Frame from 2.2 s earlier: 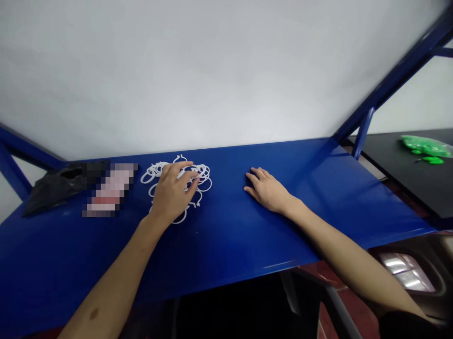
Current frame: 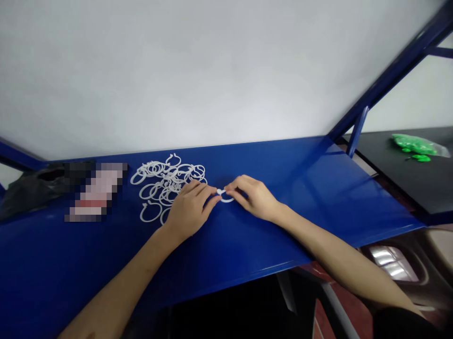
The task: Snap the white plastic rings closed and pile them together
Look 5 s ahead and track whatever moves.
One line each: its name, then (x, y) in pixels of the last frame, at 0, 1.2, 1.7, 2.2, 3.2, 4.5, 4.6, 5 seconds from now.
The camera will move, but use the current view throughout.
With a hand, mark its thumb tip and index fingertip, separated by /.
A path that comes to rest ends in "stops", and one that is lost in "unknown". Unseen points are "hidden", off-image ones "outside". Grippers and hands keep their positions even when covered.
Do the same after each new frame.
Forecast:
white plastic snap ring: (226, 196) (254, 174) stops
white plastic snap ring: hidden (223, 196) (222, 200) (254, 172) stops
white plastic snap ring: hidden hidden hidden hidden (223, 196) (221, 201) (222, 202) (243, 177)
left hand: (217, 195)/(217, 195) (216, 193)/(218, 195) (215, 196)/(218, 200) (201, 191)/(200, 191) (217, 193)/(217, 196) (216, 195)/(217, 203) (215, 197)/(216, 205) (211, 190)/(207, 180)
right hand: (231, 192)/(228, 193) (230, 197)/(225, 193) (227, 202)/(221, 202) (257, 165)/(256, 161) (230, 195)/(225, 191) (229, 202)/(225, 200) (229, 205)/(223, 203) (246, 171)/(244, 171)

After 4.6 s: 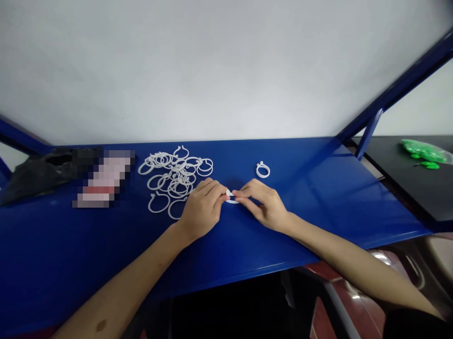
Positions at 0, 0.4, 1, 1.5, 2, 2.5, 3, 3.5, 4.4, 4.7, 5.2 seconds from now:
white plastic snap ring: (232, 197) (253, 173) (267, 168) stops
white plastic snap ring: hidden hidden hidden (230, 185) (234, 185) (234, 197) (236, 193) (259, 171) (256, 169) stops
white plastic snap ring: hidden hidden hidden hidden hidden hidden hidden (214, 181) (238, 184) (236, 195) (239, 191)
left hand: (225, 192)/(225, 200) (218, 185)/(215, 174) (212, 183)/(211, 186) (231, 196)/(234, 196) (230, 194)/(233, 190) (228, 193)/(228, 201) (227, 192)/(226, 186) (215, 188)/(214, 186) (228, 190)/(224, 188) (227, 189)/(227, 196) (226, 187)/(225, 185)
right hand: (239, 201)/(233, 198) (256, 167)/(253, 167) (269, 163)/(270, 160) (238, 190)/(240, 184) (240, 186)/(240, 181) (241, 196)/(234, 197) (240, 189)/(236, 190) (262, 165)/(261, 164) (243, 185)/(240, 177) (239, 195)/(236, 195) (241, 186)/(237, 186)

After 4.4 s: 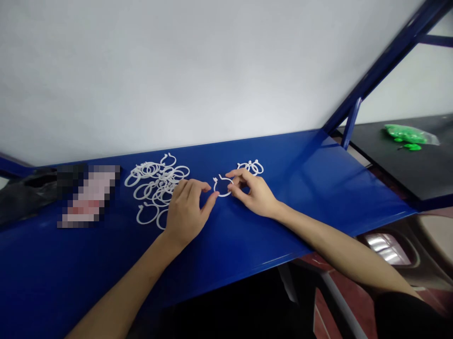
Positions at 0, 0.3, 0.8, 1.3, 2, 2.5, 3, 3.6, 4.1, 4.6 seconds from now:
white plastic snap ring: (222, 186) (221, 197) (225, 193) (264, 166) stops
white plastic snap ring: hidden hidden hidden hidden (221, 199) (220, 190) (219, 189) (221, 201) (255, 159) (250, 163)
white plastic snap ring: hidden hidden hidden hidden hidden hidden hidden (187, 201) (187, 201) (199, 191)
left hand: (215, 193)/(212, 192) (215, 192)/(215, 199) (214, 190)/(214, 188) (191, 182)/(189, 179) (217, 197)/(218, 198) (214, 190)/(208, 186) (216, 188)/(213, 191) (217, 195)/(215, 206) (188, 193)/(193, 186) (193, 185)/(192, 185)
right hand: (230, 186)/(226, 178) (225, 197)/(223, 197) (228, 187)/(224, 187) (267, 160)/(265, 162) (225, 195)/(219, 188) (224, 194)/(228, 189) (226, 189)/(229, 187) (228, 200)/(221, 201) (256, 155)/(254, 153) (254, 155)/(252, 158)

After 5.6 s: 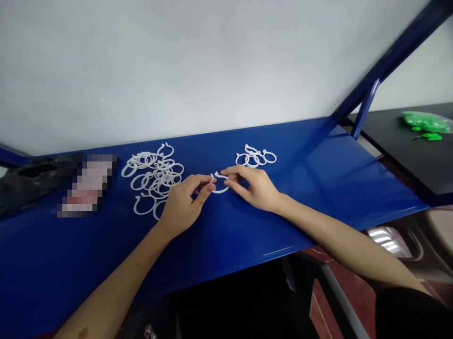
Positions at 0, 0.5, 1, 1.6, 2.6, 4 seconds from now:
white plastic snap ring: (219, 184) (220, 196) (246, 155) (242, 158) stops
white plastic snap ring: hidden hidden hidden (185, 172) (218, 188) (252, 152)
left hand: (212, 183)/(213, 182) (213, 191)/(215, 199) (197, 175)/(193, 167) (187, 174)/(186, 173) (212, 181)/(212, 185) (184, 170)/(184, 170)
right hand: (226, 182)/(222, 175) (225, 196)/(222, 199) (245, 151)/(244, 153) (246, 151)/(244, 149) (225, 185)/(222, 184) (251, 146)/(250, 143)

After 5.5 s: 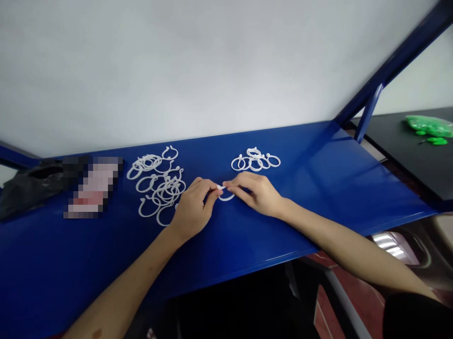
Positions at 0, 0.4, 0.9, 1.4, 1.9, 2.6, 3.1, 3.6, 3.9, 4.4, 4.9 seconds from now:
white plastic snap ring: (226, 193) (270, 149) (266, 154) (266, 154) (266, 154) (266, 154) hidden hidden hidden hidden hidden
white plastic snap ring: hidden hidden (178, 173) (207, 191) (218, 188) (222, 191) (252, 152) (249, 150) (249, 150) hidden hidden
white plastic snap ring: hidden hidden hidden hidden hidden (177, 188) (178, 192) (203, 183) (217, 187) (221, 194) (223, 190)
left hand: (220, 189)/(219, 195) (188, 172)/(180, 165) (181, 177)/(184, 171) (199, 183)/(207, 174) (211, 183)/(214, 181) (216, 193)/(222, 195) (180, 185)/(187, 184) (203, 180)/(201, 177) (217, 188)/(214, 184) (215, 195)/(219, 198) (217, 192)/(220, 188)
right hand: (231, 190)/(222, 190) (272, 144)/(269, 141) (270, 147)/(268, 148) (226, 191)/(222, 175) (224, 193)/(223, 184) (231, 194)/(221, 195) (254, 147)/(253, 146) (231, 179)/(228, 169) (226, 188)/(222, 185) (226, 196)/(221, 200) (227, 192)/(223, 194)

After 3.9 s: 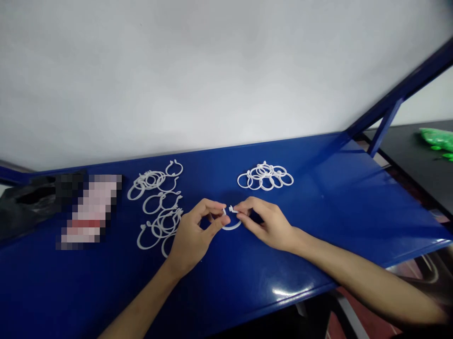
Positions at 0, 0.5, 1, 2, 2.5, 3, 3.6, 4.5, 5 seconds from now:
white plastic snap ring: (231, 218) (233, 224) (236, 218) (264, 195) stops
white plastic snap ring: hidden hidden hidden (175, 193) (223, 217) (226, 223) (269, 190) (272, 193) (272, 193)
white plastic snap ring: hidden hidden hidden hidden (179, 196) (179, 196) (182, 197) (233, 222) (230, 221)
left hand: (228, 215)/(224, 209) (226, 221)/(230, 224) (228, 217)/(231, 213) (181, 196)/(184, 185) (217, 213)/(216, 206) (222, 215)/(225, 213) (186, 205)/(191, 188) (228, 221)/(230, 223) (227, 216)/(229, 215)
right hand: (239, 217)/(234, 213) (239, 226)/(233, 229) (239, 219)/(234, 221) (264, 187)/(257, 183) (233, 218)/(228, 210) (236, 226)/(228, 226) (267, 185)/(262, 185) (240, 226)/(233, 217) (238, 225)/(230, 221)

